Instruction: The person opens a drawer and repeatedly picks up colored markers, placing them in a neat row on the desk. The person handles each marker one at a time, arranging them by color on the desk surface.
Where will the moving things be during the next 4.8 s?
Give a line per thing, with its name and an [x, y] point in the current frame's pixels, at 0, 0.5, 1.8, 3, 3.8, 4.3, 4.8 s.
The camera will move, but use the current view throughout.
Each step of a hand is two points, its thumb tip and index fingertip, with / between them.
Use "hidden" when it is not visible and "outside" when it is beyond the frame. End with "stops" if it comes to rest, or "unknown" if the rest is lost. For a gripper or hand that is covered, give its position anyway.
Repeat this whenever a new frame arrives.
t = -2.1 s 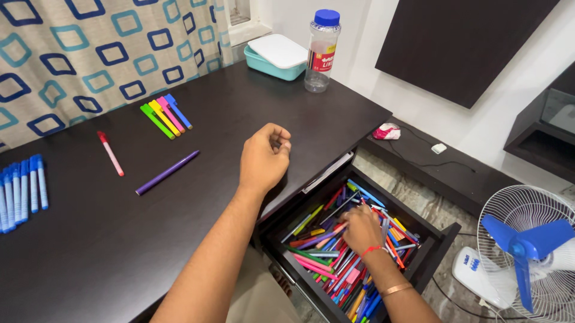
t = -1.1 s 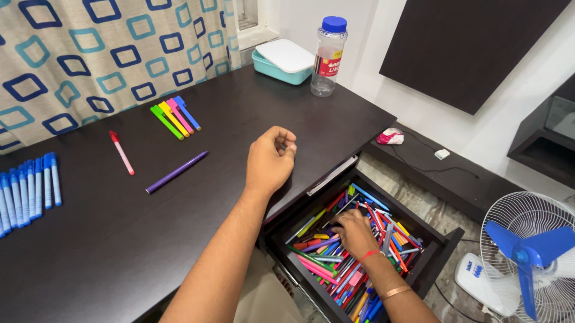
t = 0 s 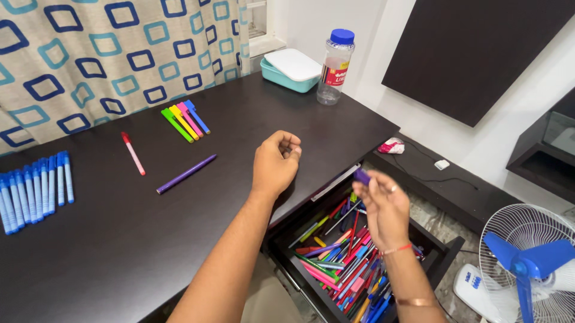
purple pen: [187, 174] [187, 174] [199, 168] [189, 160] [197, 155] stops
purple pen cap: [362, 177] [284, 108] [255, 133] [225, 140] [222, 140] [211, 144] [209, 144]
left hand: [298, 149]/[297, 144] [281, 139]/[276, 132] [193, 150]/[190, 148] [196, 159]/[185, 160] [200, 155]/[191, 156] [198, 153]/[190, 154] [195, 153]/[190, 153]
right hand: [375, 181]/[368, 175] [290, 112]/[289, 103] [261, 134]/[258, 127] [225, 138]/[234, 127] [227, 135]/[228, 129] [219, 141]/[215, 135] [215, 143]/[212, 137]

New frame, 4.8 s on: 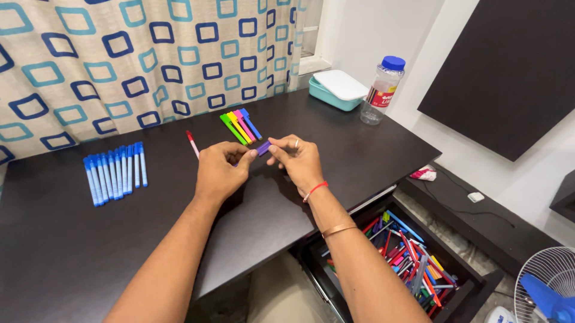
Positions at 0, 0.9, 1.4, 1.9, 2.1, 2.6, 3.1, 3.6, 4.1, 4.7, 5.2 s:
purple pen: [249, 156] [239, 136] [238, 137] [265, 119] [266, 114] [261, 116] [257, 118] [257, 119] stops
purple pen cap: [264, 147] [224, 119] [224, 118] [260, 99] [259, 96] [255, 103] [250, 108] stops
left hand: [254, 153]/[248, 153] [235, 131]/[235, 135] [233, 131]/[233, 135] [239, 136]/[228, 130] [241, 139]/[231, 133] [242, 138]/[233, 134] [242, 140]/[234, 134] [242, 140]/[234, 134] [242, 141]/[234, 136] [247, 146]/[240, 143] [270, 157]/[266, 153]
right hand: [270, 147]/[267, 141] [255, 160]/[257, 151] [253, 164]/[256, 157] [270, 141]/[273, 138] [273, 133]/[276, 130] [267, 126]/[269, 125] [264, 127]/[267, 126] [264, 126]/[267, 127] [279, 129]/[280, 127] [329, 158]/[327, 154] [338, 160]/[338, 159]

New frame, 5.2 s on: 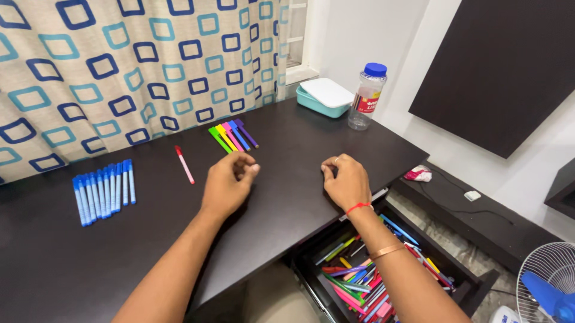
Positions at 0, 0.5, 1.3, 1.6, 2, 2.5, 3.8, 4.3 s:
left hand: [257, 168]/[252, 164] [337, 170]/[334, 167] [350, 170]/[342, 175] stops
right hand: [324, 167]/[324, 166] [328, 168]/[330, 162] [351, 170]/[349, 168] [388, 215]/[384, 213] [402, 286]/[399, 291] [399, 281]/[385, 278] [401, 274]/[390, 271] [361, 302]/[360, 284]

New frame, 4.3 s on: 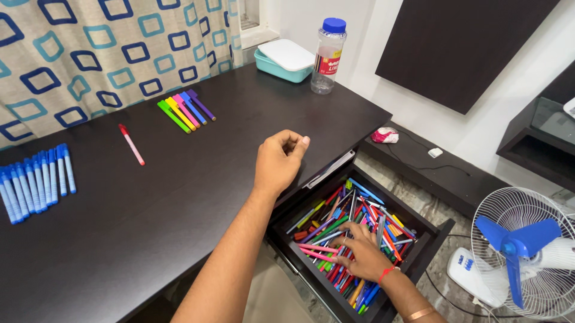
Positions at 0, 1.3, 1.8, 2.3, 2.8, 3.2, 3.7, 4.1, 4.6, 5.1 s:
pink pen: [318, 249] [334, 245] [360, 206] [311, 133] [283, 120] [274, 119] [276, 121] [237, 130] [175, 151] [175, 156]
left hand: [307, 139]/[303, 146] [306, 139]/[302, 147] [307, 139]/[304, 147] [297, 127]/[300, 129] [285, 128]/[286, 128] [275, 125]/[277, 125] [277, 127]/[277, 125] [242, 137]/[237, 134] [180, 152]/[177, 149] [180, 159]/[177, 154]
right hand: [332, 264]/[330, 247] [340, 247]/[343, 239] [360, 203]/[362, 195] [311, 127]/[314, 117] [293, 108]/[287, 111] [278, 122]/[277, 116] [270, 136]/[275, 130] [272, 132]/[269, 131] stops

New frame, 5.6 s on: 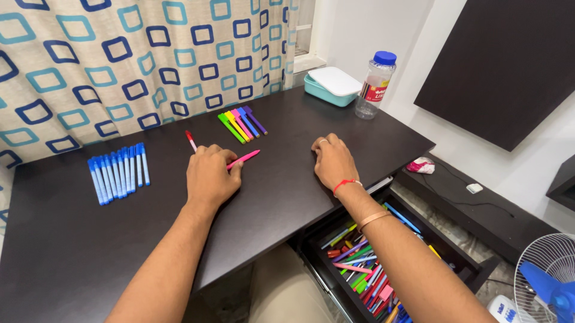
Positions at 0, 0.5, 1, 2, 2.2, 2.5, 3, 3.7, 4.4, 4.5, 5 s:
pink pen cap: hidden hidden hidden [396, 248] [396, 248] [396, 248] [394, 252] [425, 233] [417, 214] [416, 194] [320, 136]
left hand: [239, 164]/[235, 159] [249, 160]/[243, 150] [313, 144]/[308, 139] [320, 146]/[317, 144] [319, 146]/[317, 143] [318, 146]/[316, 143] [320, 148]/[318, 146] [321, 149]/[319, 146] [321, 148]/[319, 147] [321, 148]/[318, 147] [302, 138]/[300, 137]
right hand: [318, 150]/[316, 150] [317, 150]/[315, 150] [317, 149]/[317, 147] [398, 169]/[393, 165] [410, 209]/[407, 203] [403, 252]/[407, 233] [388, 256]/[395, 236] [421, 234]/[429, 226] [413, 215]/[420, 209] [415, 197]/[419, 193] [318, 141]/[317, 131]

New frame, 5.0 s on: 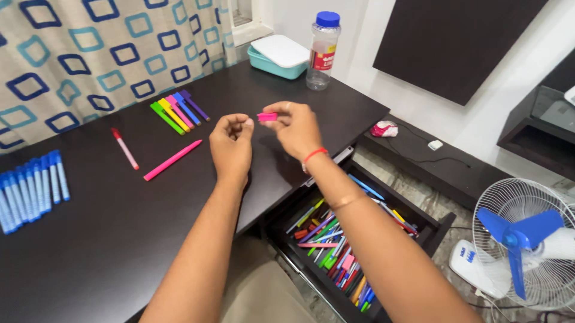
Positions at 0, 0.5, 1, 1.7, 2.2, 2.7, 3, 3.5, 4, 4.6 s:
pink pen: [172, 160] [172, 160] [172, 160] [181, 153] [177, 143] [181, 141] [183, 141] [179, 145] [181, 144] [168, 129]
pink pen cap: [267, 117] [237, 120] [235, 121] [231, 126] [211, 119] [203, 119] [201, 124] [189, 133] [189, 132] [134, 103]
left hand: [250, 120]/[248, 120] [244, 121]/[237, 117] [150, 112]/[143, 107] [187, 153]/[182, 146] [179, 142]/[175, 137] [181, 143]/[177, 136] [182, 143]/[177, 136] [182, 143]/[177, 139] [183, 142]/[177, 136] [152, 120]/[150, 120]
right hand: [269, 122]/[266, 110] [239, 124]/[239, 119] [234, 124]/[235, 115] [238, 115]/[239, 117] [219, 115]/[224, 110] [212, 117]/[217, 111] [209, 119]/[214, 113] [205, 128]/[204, 127] [204, 130]/[204, 127] [190, 150]/[194, 140]

